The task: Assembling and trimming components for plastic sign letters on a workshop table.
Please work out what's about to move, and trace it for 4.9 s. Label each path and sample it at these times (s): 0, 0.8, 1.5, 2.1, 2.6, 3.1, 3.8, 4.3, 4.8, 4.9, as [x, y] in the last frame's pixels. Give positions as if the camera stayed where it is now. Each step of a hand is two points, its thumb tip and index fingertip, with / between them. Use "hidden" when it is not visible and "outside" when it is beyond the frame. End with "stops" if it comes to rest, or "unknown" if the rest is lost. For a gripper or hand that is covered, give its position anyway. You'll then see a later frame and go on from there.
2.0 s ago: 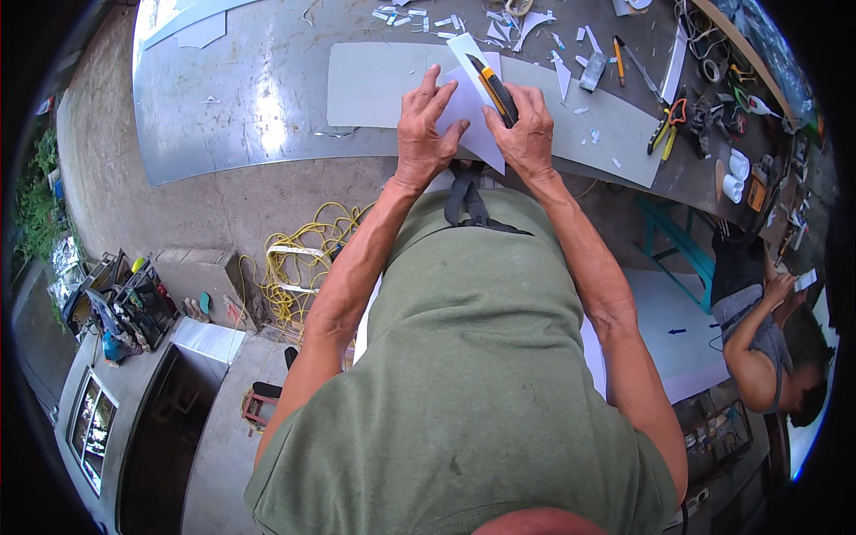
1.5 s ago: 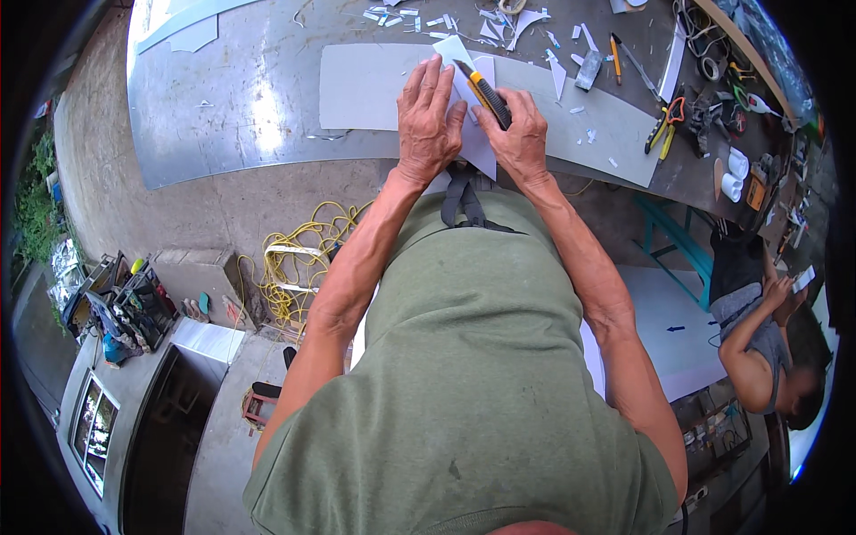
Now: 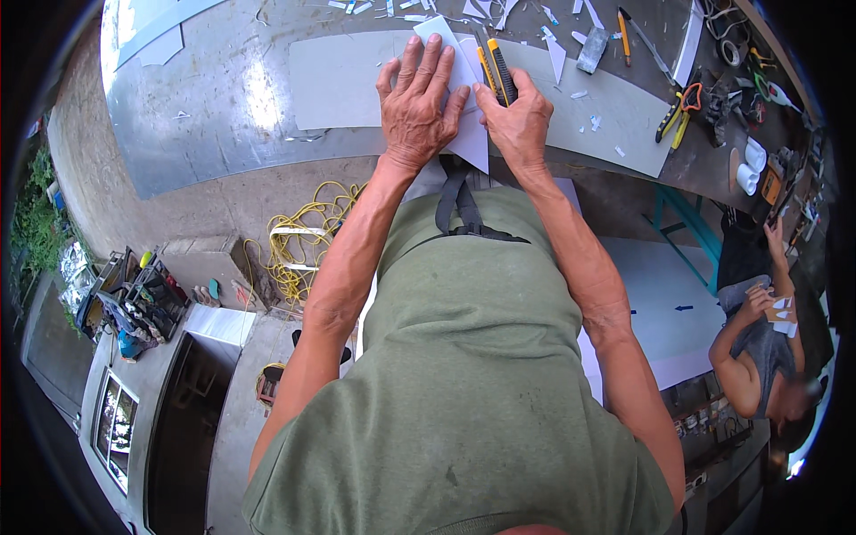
yellow and black utility knife: [498, 70] [494, 70] [482, 66] [479, 68] [474, 68] [484, 87] [489, 70] [482, 72] [480, 70] [478, 67]
pale rectangular straightedge strip: [448, 58] [450, 57] [448, 59] [447, 59] [442, 53] [444, 51] [404, 61] stops
right hand: [476, 87]/[493, 83] [476, 87]/[493, 82] [487, 93]/[494, 62] [484, 98]/[487, 50] [486, 108]/[487, 59] [493, 124]/[495, 76] [496, 96]/[501, 50] [491, 100]/[494, 53] stops

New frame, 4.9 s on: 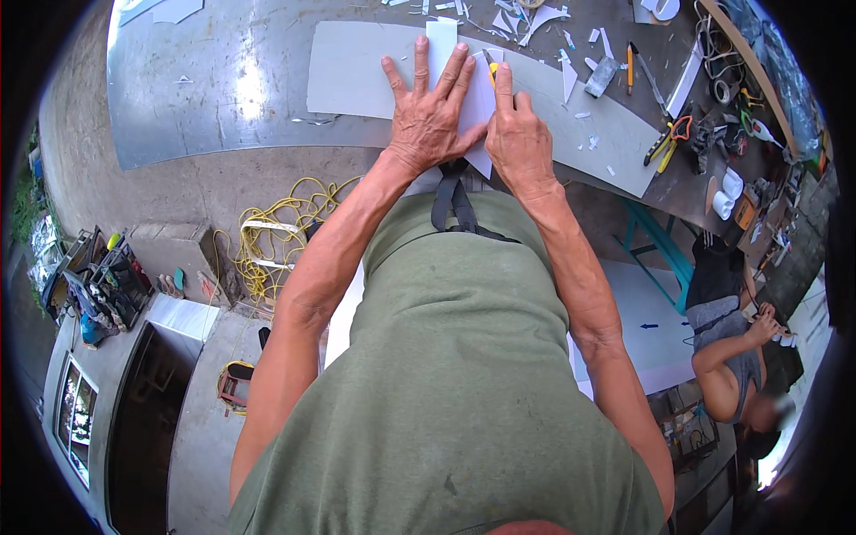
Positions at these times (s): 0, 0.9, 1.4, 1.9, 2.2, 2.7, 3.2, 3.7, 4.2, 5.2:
yellow and black utility knife: [494, 76] [497, 80] [502, 91] [531, 86] [534, 88] [543, 139] [575, 176] [553, 118] [514, 69] [536, 53]
white pointed plastic piece with curved edge: [477, 104] [477, 104] [477, 104] [477, 104] [477, 104] [495, 93] [473, 92] [451, 62] [451, 57] [474, 53]
pale rectangular straightedge strip: [441, 56] [439, 54] [438, 56] [392, 54] [409, 27] [409, 27] [409, 27] [409, 27] [409, 27] [430, 20]
left hand: [487, 124]/[470, 61] [482, 136]/[471, 63] [489, 140]/[471, 61] [462, 105]/[423, 53] [431, 103]/[403, 64] [471, 135]/[474, 60] [407, 88]/[480, 60] [402, 28]/outside [429, 108]/[414, 65] [432, 17]/outside
right hand: [497, 114]/[505, 66] [503, 125]/[509, 73] [512, 122]/[518, 80] [532, 108]/[543, 80] [533, 108]/[538, 85] [541, 134]/[532, 123] [578, 174]/[565, 154] [538, 133]/[548, 114] [502, 87]/[520, 58] [527, 70]/[541, 49]

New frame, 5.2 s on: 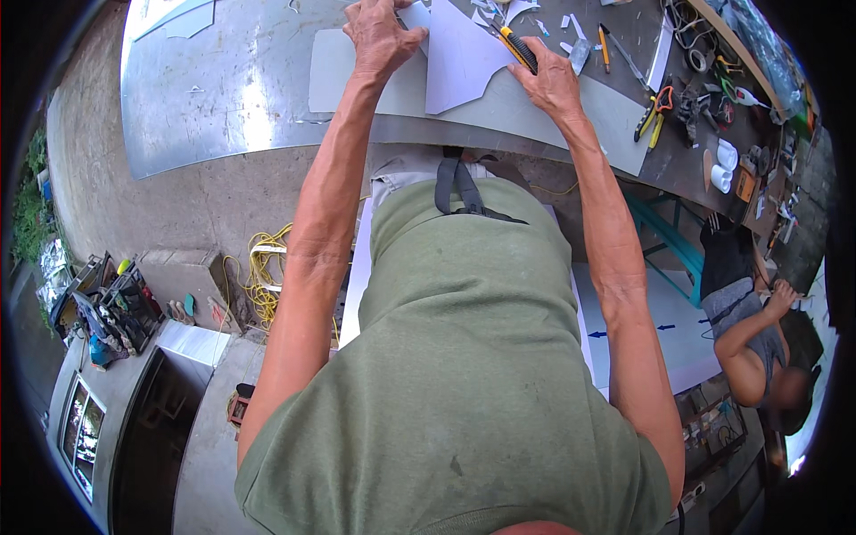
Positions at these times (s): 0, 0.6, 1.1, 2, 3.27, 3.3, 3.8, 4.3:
yellow and black utility knife: [516, 48] [517, 49] [513, 50] [513, 53] [512, 53] [512, 52] [510, 52] [494, 114]
pale rectangular straightedge strip: [416, 24] [431, 82] [464, 90] stops
left hand: [419, 25]/outside [413, 42]/[413, 34] [462, 113]/[458, 60] [467, 117]/[457, 63] stops
right hand: [510, 65]/[520, 44] [510, 66]/[519, 45] [507, 65]/[518, 46] [513, 65]/[519, 45] [512, 65]/[517, 44] [512, 65]/[517, 44] [507, 66]/[515, 47] [492, 131]/[509, 131]

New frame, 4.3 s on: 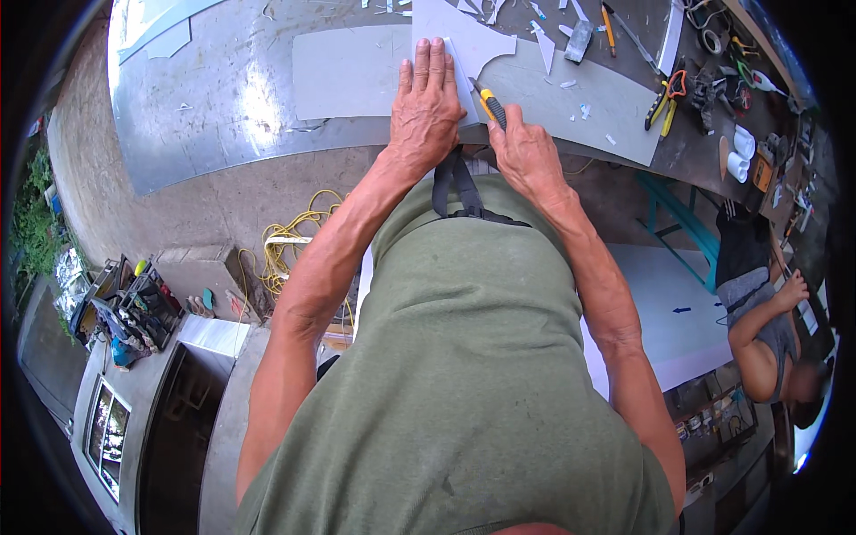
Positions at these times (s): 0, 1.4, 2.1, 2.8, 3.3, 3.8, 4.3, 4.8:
yellow and black utility knife: [491, 106] [478, 121] [480, 109] [474, 101] [476, 115] [481, 124] [486, 104] [480, 102]
right hand: [490, 124]/[509, 123] [482, 147]/[494, 146] [476, 129]/[494, 132] [475, 127]/[489, 127] [479, 141]/[491, 141] [481, 151]/[496, 156] [481, 123]/[499, 127] [478, 121]/[495, 124]

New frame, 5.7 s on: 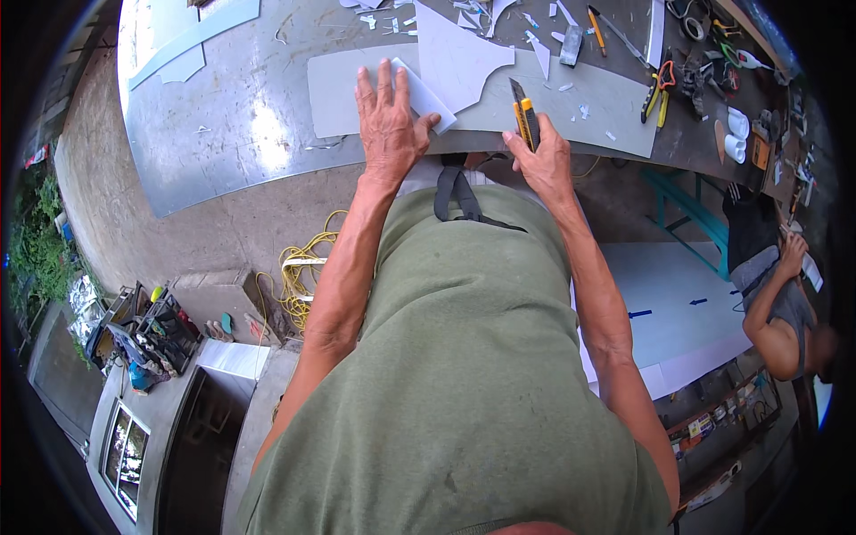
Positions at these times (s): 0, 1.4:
yellow and black utility knife: [526, 118] [491, 61]
pale rectangular straightedge strip: [424, 96] [451, 112]
left hand: [429, 115]/[401, 70] [452, 135]/[434, 81]
right hand: [507, 131]/[525, 136] [476, 76]/[494, 49]

